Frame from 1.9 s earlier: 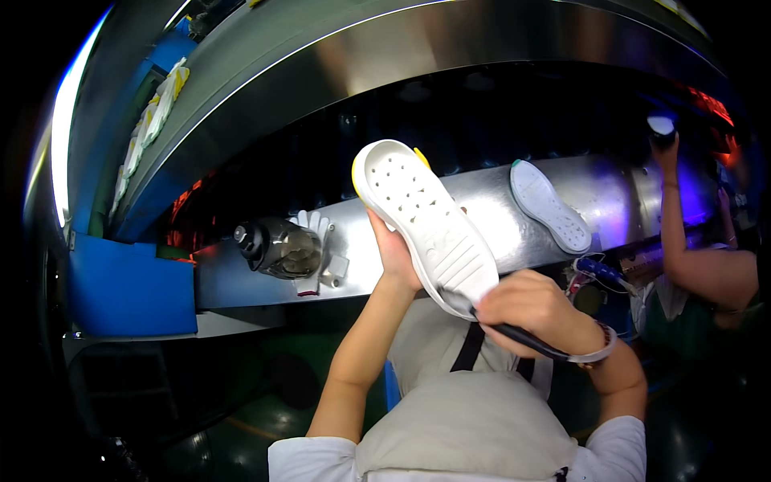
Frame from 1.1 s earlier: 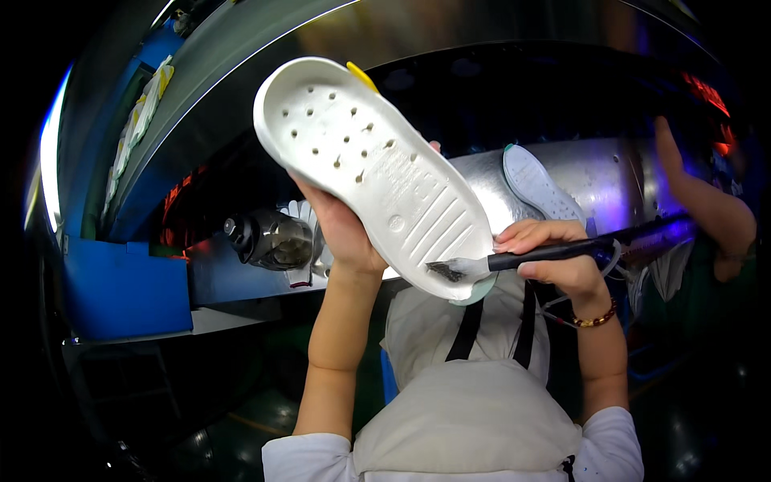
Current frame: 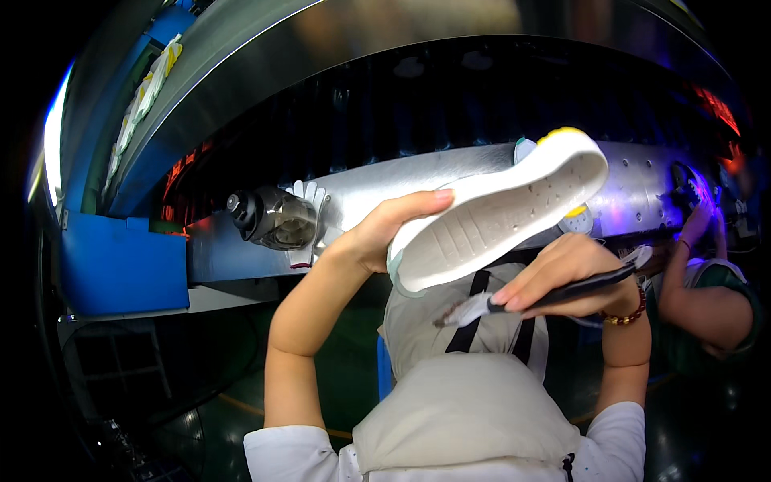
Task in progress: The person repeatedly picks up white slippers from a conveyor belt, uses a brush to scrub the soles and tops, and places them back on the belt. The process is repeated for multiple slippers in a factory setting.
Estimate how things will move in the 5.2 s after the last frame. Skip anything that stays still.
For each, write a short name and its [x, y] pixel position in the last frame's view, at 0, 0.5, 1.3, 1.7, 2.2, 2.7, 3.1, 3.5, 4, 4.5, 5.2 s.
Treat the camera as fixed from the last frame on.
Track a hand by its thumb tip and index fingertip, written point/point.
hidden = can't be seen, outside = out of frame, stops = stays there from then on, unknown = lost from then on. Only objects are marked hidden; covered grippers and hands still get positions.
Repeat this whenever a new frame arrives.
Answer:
black-handled brush with hose: [530, 298] [546, 276] [550, 253] [547, 183] [589, 214] [589, 227] [546, 203] [559, 218] [583, 223] [606, 210] [498, 202]
white sole with yellow heel: [500, 214] [474, 253] [453, 226] [475, 210] outside outside stops
white sole with yellow heel: hidden hidden hidden hidden outside outside outside outside outside [489, 239] [476, 206]
left hand: [446, 189]/[476, 203] [454, 216]/[451, 236] [391, 219]/[424, 223] [433, 203]/[472, 211] outside outside outside outside outside [450, 200]/[513, 220] [427, 188]/[473, 174]
right hand: [528, 319]/[517, 308] [534, 290]/[524, 279] [553, 276]/[543, 254] [542, 189]/[543, 176] [609, 221]/[603, 209] [590, 237]/[592, 222] [548, 207]/[543, 194] [558, 216]/[555, 205] [579, 226]/[579, 213] [609, 214]/[610, 203] [481, 200]/[481, 185]

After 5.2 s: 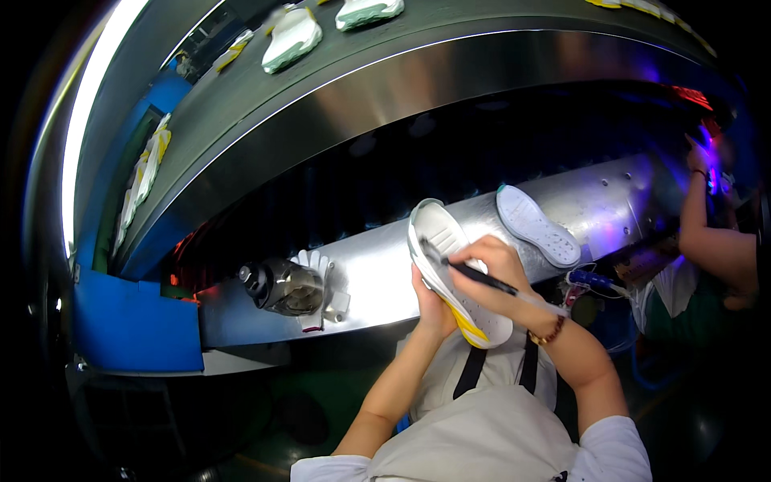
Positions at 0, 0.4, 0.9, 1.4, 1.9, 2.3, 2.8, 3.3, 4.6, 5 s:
black-handled brush with hose: [472, 274] [494, 256] [490, 298] [502, 292] [473, 291] [496, 293] [510, 289] [540, 297] [506, 279] [514, 326]
white sole with yellow heel: [455, 275] [451, 286] [424, 256] [380, 230] [386, 196] [398, 184] [474, 243] [454, 286] [430, 258] [396, 237]
left hand: [409, 264]/[450, 243] [394, 268]/[456, 246] [364, 255]/[432, 219] [318, 249]/[385, 189] [351, 248]/[411, 194] [358, 239]/[420, 199] [415, 263]/[456, 246] [402, 264]/[433, 278] [368, 228]/[435, 202] [324, 225]/[395, 182]
right hand: [457, 274]/[455, 261] [485, 274]/[479, 260] [483, 311]/[469, 298] [497, 309]/[487, 292] [473, 306]/[468, 284] [494, 311]/[482, 295] [503, 310]/[496, 296] [528, 312]/[515, 302] [492, 309]/[483, 293] [511, 340]/[503, 328]

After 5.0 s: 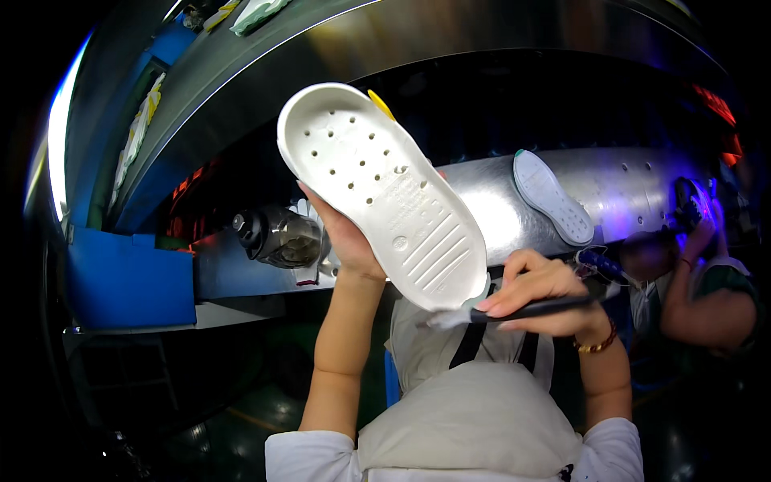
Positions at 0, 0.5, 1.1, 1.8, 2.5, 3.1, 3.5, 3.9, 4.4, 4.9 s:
black-handled brush with hose: [506, 312] [489, 309] [510, 298] [545, 315] [562, 251] [532, 271] [557, 187] [580, 251] [643, 255] [567, 254]
white sole with yellow heel: [385, 199] [447, 154] [502, 198] [474, 243] [456, 235] [461, 214] [472, 221] [437, 46] outside outside
left hand: [309, 182]/[390, 139] [358, 222]/[416, 192] [434, 193]/[479, 193] [441, 214]/[460, 226] [394, 219]/[422, 230] [399, 208]/[440, 204] [426, 216]/[463, 219] [350, 8]/outside outside outside
right hand: [502, 326]/[494, 313] [481, 317]/[477, 302] [506, 312]/[495, 303] [536, 313]/[523, 314] [559, 276]/[552, 267] [534, 288]/[521, 262] [543, 189]/[542, 175] [594, 251]/[586, 245] [658, 264]/[652, 255] [562, 262]/[567, 248]

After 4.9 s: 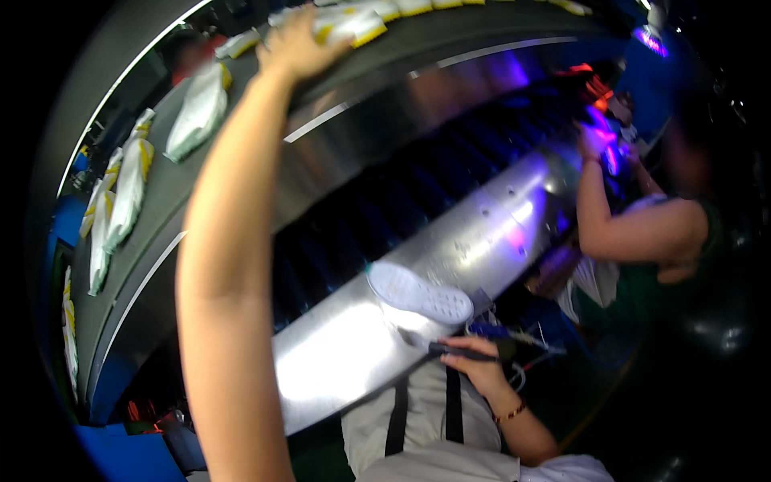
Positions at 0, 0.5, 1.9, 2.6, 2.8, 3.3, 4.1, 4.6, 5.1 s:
black-handled brush with hose: [448, 349] [448, 337] [365, 323] [380, 386] [356, 364] [385, 391] [367, 400] [402, 408] [413, 401]
white sole with yellow heel: [343, 27] [336, 53] [361, 369] [332, 372] [357, 377] [302, 371] [264, 345] [296, 322] [371, 384]
left hand: [350, 43]/[306, 6] [360, 38]/[344, 44] [312, 372]/[360, 339] [283, 381]/[322, 344] [300, 371]/[345, 340] [258, 384]/[300, 336] [253, 405]/[281, 338] [273, 384]/[307, 340] [331, 379]/[360, 377]
right hand: [447, 360]/[445, 345] [443, 344]/[441, 331] [361, 327]/[356, 316] [379, 398]/[368, 390] [345, 378]/[336, 366] [381, 411]/[363, 401] [375, 409]/[362, 397] [403, 416]/[385, 413] [416, 415]/[397, 415]

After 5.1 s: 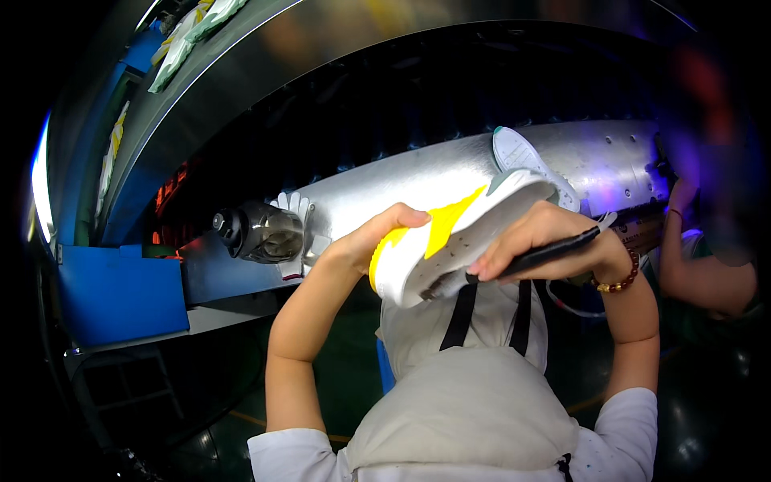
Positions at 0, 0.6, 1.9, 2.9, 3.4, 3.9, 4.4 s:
black-handled brush with hose: [512, 264] [511, 251] [498, 218] [454, 290] [468, 242] [512, 281] [466, 303]
white sole with yellow heel: [458, 239] [416, 225] [442, 229] [379, 214] [379, 217] [377, 194] [378, 152]
left hand: [421, 211]/[444, 230] [351, 203]/[384, 216] [384, 199]/[449, 180] [315, 204]/[372, 164] [312, 208]/[368, 165] [297, 203]/[369, 141] [329, 217]/[388, 168]
right hand: [507, 284]/[487, 274] [494, 273]/[482, 257] [491, 223]/[486, 207] [440, 315]/[426, 300] [448, 266]/[441, 243] [504, 294]/[497, 280] [475, 301]/[466, 283]

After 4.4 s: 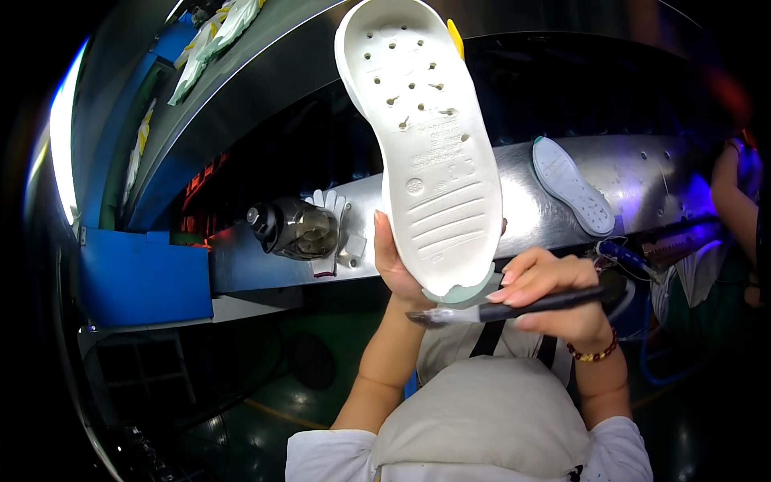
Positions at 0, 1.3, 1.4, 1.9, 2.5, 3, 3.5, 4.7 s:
black-handled brush with hose: [506, 310] [557, 284] [555, 293] [578, 254] [565, 274] [543, 274] [597, 245] [549, 258]
white sole with yellow heel: [424, 151] [497, 247] [494, 252] [473, 237] [470, 221] [478, 186] outside outside
left hand: [369, 213]/[432, 168] [449, 213]/[475, 228] [450, 225]/[468, 232] [391, 234]/[427, 232] [376, 243]/[423, 231] [404, 202]/[439, 190] outside outside
right hand: [514, 308]/[509, 289] [551, 296]/[541, 287] [553, 302]/[539, 298] [575, 268]/[569, 253] [556, 296]/[549, 268] [549, 285]/[545, 273] [599, 244]/[599, 235] [542, 254]/[540, 247]

